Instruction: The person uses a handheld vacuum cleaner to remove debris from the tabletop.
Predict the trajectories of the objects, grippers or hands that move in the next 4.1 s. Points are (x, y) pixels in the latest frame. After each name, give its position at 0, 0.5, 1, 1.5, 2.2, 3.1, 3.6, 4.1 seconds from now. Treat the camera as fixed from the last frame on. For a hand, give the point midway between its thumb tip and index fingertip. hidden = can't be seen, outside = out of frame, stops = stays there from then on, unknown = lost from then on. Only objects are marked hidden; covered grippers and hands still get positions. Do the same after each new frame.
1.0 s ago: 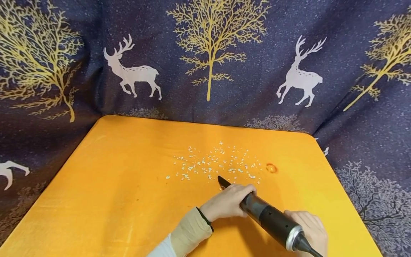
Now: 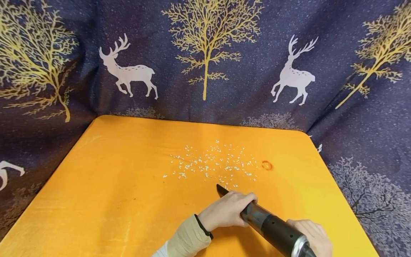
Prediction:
black handheld vacuum cleaner: (271, 226) (279, 234) (285, 233) (289, 231) (275, 218) (268, 211) (276, 212) (288, 215)
left hand: (253, 216) (263, 222) (268, 219) (272, 216) (259, 208) (253, 201) (262, 201) (272, 203)
right hand: (287, 230) (294, 243) (302, 241) (306, 244) (293, 226) (286, 213) (295, 219) (308, 222)

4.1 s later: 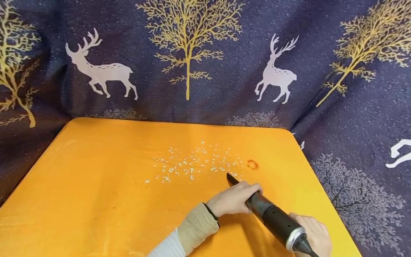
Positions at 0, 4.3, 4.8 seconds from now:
black handheld vacuum cleaner: (272, 216) (296, 217) (292, 215)
left hand: (257, 205) (282, 205) (279, 202)

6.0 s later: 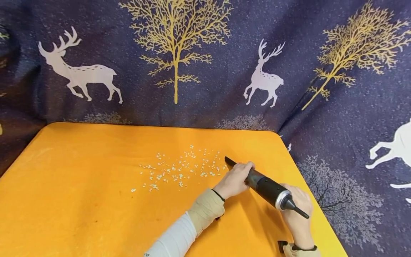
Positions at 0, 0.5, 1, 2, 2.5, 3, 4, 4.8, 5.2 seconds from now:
black handheld vacuum cleaner: (263, 186) (257, 189) (255, 195) (266, 198) (268, 198) (267, 195) (254, 175) (255, 182) (255, 178)
left hand: (252, 178) (245, 181) (242, 187) (253, 190) (257, 190) (255, 186) (243, 169) (243, 176) (244, 172)
right hand: (282, 190) (275, 193) (275, 198) (286, 204) (289, 205) (287, 201) (271, 178) (273, 185) (273, 182)

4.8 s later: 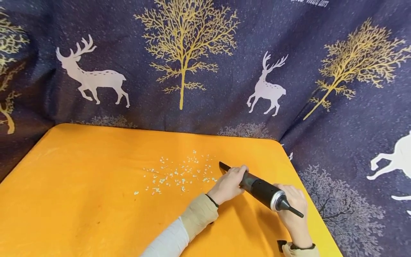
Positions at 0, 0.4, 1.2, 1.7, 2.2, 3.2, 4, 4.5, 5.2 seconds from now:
black handheld vacuum cleaner: (258, 188) (258, 184) (248, 178) (239, 174) (230, 171) (231, 179) (231, 177) (246, 189) (254, 199)
left hand: (246, 181) (247, 178) (236, 172) (227, 169) (218, 166) (220, 175) (220, 173) (233, 183) (241, 192)
right hand: (275, 191) (275, 188) (263, 180) (253, 176) (244, 172) (248, 181) (247, 180) (262, 191) (273, 203)

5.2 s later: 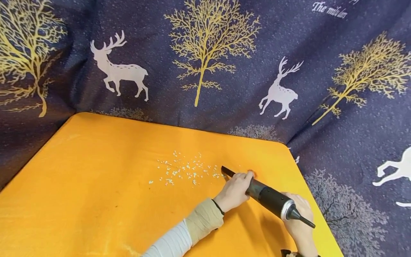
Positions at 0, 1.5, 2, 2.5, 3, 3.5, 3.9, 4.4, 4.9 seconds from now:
black handheld vacuum cleaner: (265, 195) (274, 197) (278, 194) (280, 193) (286, 194) (274, 197) (277, 198) (265, 205) (261, 207)
left hand: (252, 188) (261, 189) (264, 186) (267, 186) (272, 186) (260, 188) (261, 189) (248, 195) (243, 197)

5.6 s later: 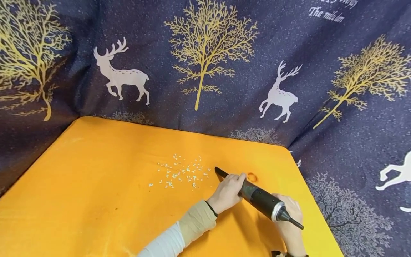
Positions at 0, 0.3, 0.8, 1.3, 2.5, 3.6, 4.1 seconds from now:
black handheld vacuum cleaner: (258, 198) (255, 194) (252, 196) (250, 196) (253, 199) (253, 209) (248, 202)
left hand: (243, 190) (240, 187) (237, 189) (236, 188) (237, 191) (237, 199) (232, 194)
right hand: (273, 201) (270, 197) (267, 198) (266, 197) (268, 201) (269, 210) (262, 202)

